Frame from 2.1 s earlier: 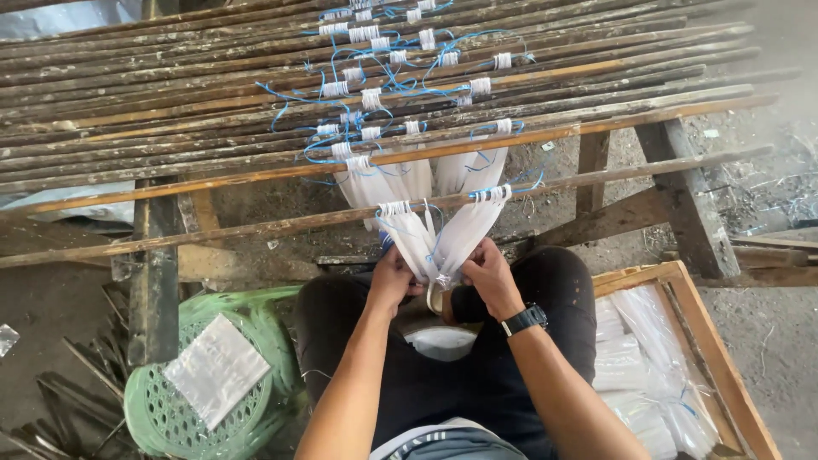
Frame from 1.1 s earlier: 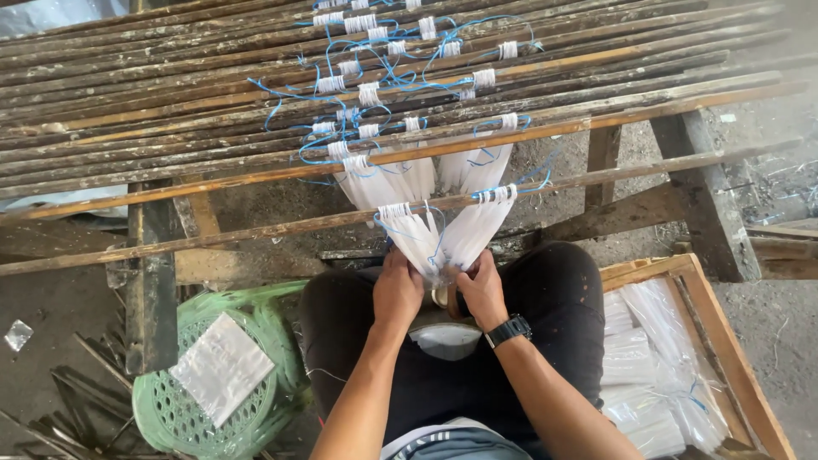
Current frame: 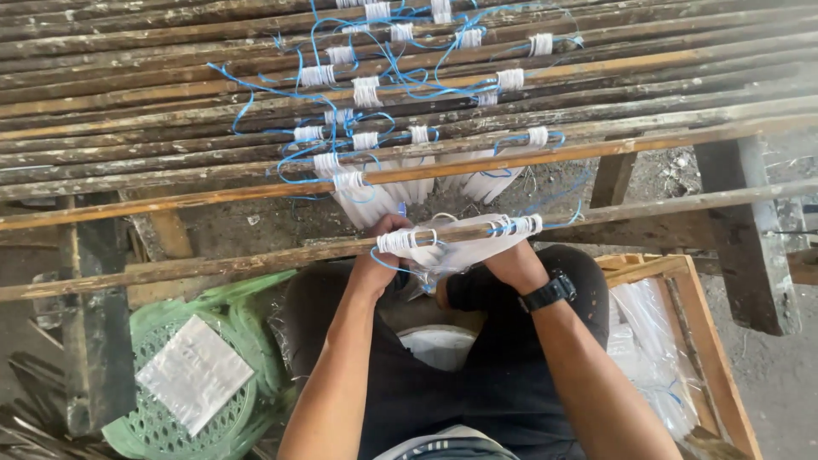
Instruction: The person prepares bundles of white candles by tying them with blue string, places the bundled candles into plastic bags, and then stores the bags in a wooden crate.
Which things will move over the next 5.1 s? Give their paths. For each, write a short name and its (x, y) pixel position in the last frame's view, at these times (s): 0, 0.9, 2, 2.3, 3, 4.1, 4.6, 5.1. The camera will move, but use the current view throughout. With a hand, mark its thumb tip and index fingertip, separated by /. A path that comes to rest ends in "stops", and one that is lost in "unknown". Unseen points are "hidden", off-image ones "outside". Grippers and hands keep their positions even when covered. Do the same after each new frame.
bagged bundle of white candles with blue string: (447, 250) (452, 277) (459, 282) (458, 296) (517, 350) outside outside outside
brown wooden stick: (409, 239) (395, 257) (376, 262) (376, 281) (308, 322) hidden hidden hidden
left hand: (411, 234)/(413, 231) (398, 238)/(398, 233) (412, 266)/(407, 264) (411, 326)/(408, 311) (229, 403)/(179, 379) unknown
right hand: (487, 231)/(479, 229) (504, 257)/(493, 237) (447, 316)/(453, 225) (449, 292)/(457, 258) (548, 286)/(533, 260) outside outside outside

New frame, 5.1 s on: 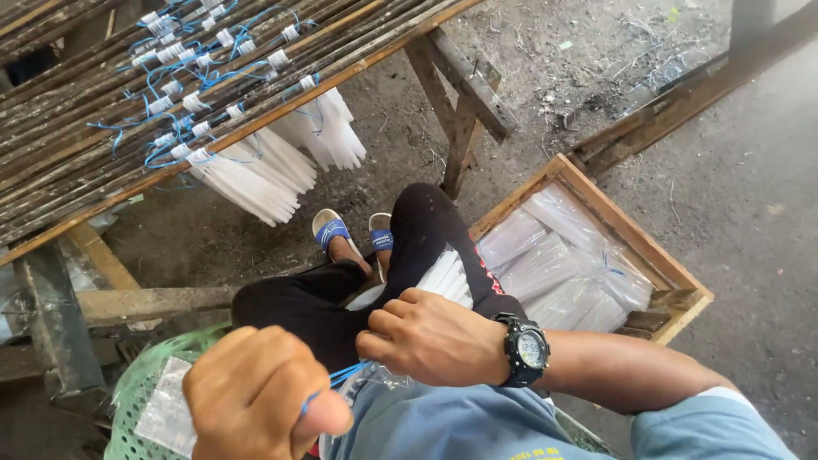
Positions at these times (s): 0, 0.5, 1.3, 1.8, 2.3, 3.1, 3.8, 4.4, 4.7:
bagged bundle of white candles with blue string: (422, 313) (387, 342) (416, 270) (513, 226) (680, 231) (596, 315) (592, 319) (627, 291) (591, 327)
left hand: (336, 416)/(317, 391) (244, 332)/(253, 300) (443, 289)/(409, 242) (447, 256)/(430, 205) (292, 261)/(282, 250) (259, 268)/(253, 268) stops
right hand: (368, 355)/(380, 349) (382, 338)/(368, 329) (433, 307)/(431, 241) (502, 244)/(469, 230) (715, 212)/(693, 215) (623, 286)/(610, 291) (630, 287)/(629, 304) (648, 268)/(636, 274) (630, 308)/(625, 306)

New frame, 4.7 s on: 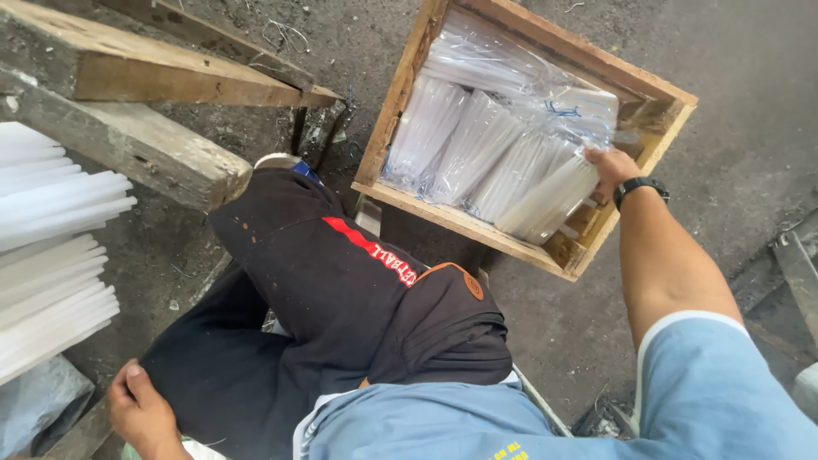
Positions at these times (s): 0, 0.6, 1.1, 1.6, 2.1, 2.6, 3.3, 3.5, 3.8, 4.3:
bagged bundle of white candles with blue string: (550, 198) (551, 180) (496, 233) stops
left hand: (132, 369)/(133, 364) (126, 371)/(128, 364) (133, 384)/(129, 379) (133, 441)/(124, 437) outside outside outside outside outside outside
right hand: (591, 161)/(585, 156) (532, 218)/(519, 198) (439, 232)/(431, 228) outside outside outside outside outside outside outside

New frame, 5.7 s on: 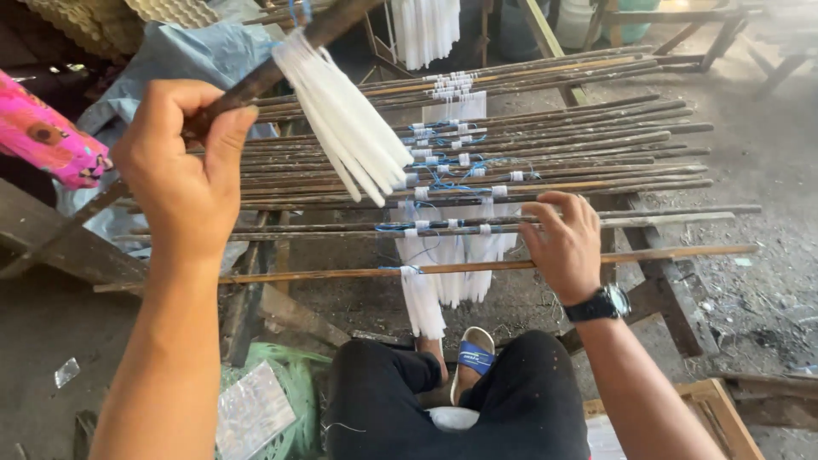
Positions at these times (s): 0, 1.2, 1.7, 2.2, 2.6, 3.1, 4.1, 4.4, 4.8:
orange-brown stick with white candles: (422, 270) (422, 270) (422, 270) (422, 270) (422, 270) (422, 270) (399, 252) stops
dark brown stick with white candles: (262, 79) (434, 267) (415, 250) (419, 263) (417, 271) stops
left hand: (253, 106)/(225, 111) (403, 277)/(392, 266) (405, 257)/(393, 249) (410, 304)/(405, 301) (464, 288)/(447, 279) (452, 292)/(434, 267) (454, 303)/(435, 269) (465, 316)/(441, 276) (427, 360)/(416, 313)
right hand: (524, 231)/(527, 215) (530, 295)/(534, 299) (514, 294)/(515, 278) (480, 275)/(483, 256) (438, 264)/(455, 265) (461, 253)/(470, 253) (473, 257)/(470, 253) (468, 265)/(470, 249) (456, 288)/(464, 257)

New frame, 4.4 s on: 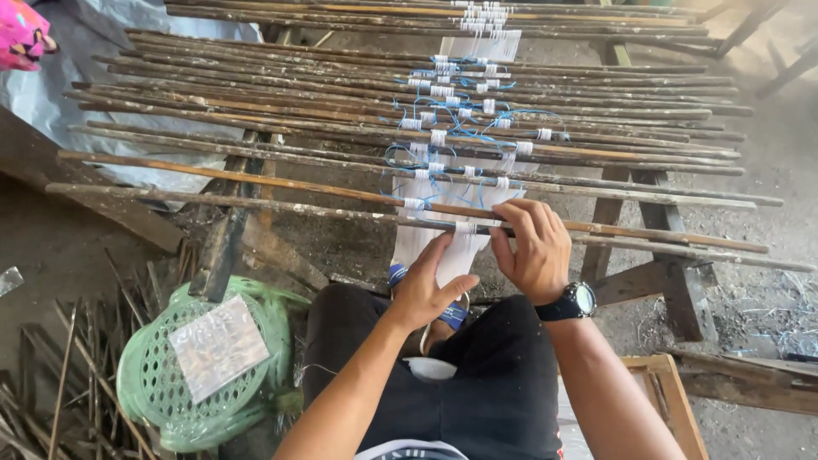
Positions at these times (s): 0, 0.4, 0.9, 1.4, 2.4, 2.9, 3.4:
orange-brown stick with white candles: (412, 203) (406, 206) (406, 206) (400, 209) (387, 215) (409, 218) (412, 219)
left hand: (475, 280)/(452, 235) (435, 323)/(427, 272) (360, 364)/(349, 324) (427, 252)/(410, 212) (397, 225)/(376, 211) (419, 203)/(413, 201) (414, 172)/(408, 168)
right hand: (492, 228)/(495, 210) (471, 250)/(487, 218) (471, 249)/(485, 221) (503, 200)/(499, 200) (527, 206)/(529, 206) (495, 194)/(483, 190) (424, 201)/(423, 202)

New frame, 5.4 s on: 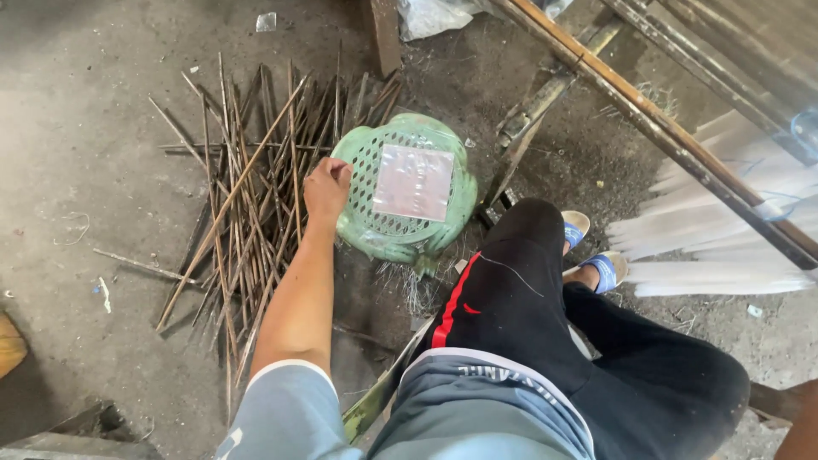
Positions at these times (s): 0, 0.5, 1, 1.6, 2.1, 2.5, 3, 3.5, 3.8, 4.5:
clear plastic bag: (348, 172) (346, 183) (419, 211) (757, 413) (683, 342) (644, 320) (657, 306) (657, 327) (676, 324) (672, 335)
left hand: (350, 172)/(343, 170) (349, 182)/(336, 180) (464, 195)/(475, 190) outside (676, 303)/(674, 305) (668, 282)/(690, 234) (703, 386)/(687, 370) (639, 339)/(645, 335) (680, 351)/(682, 341) (706, 399)/(709, 396)

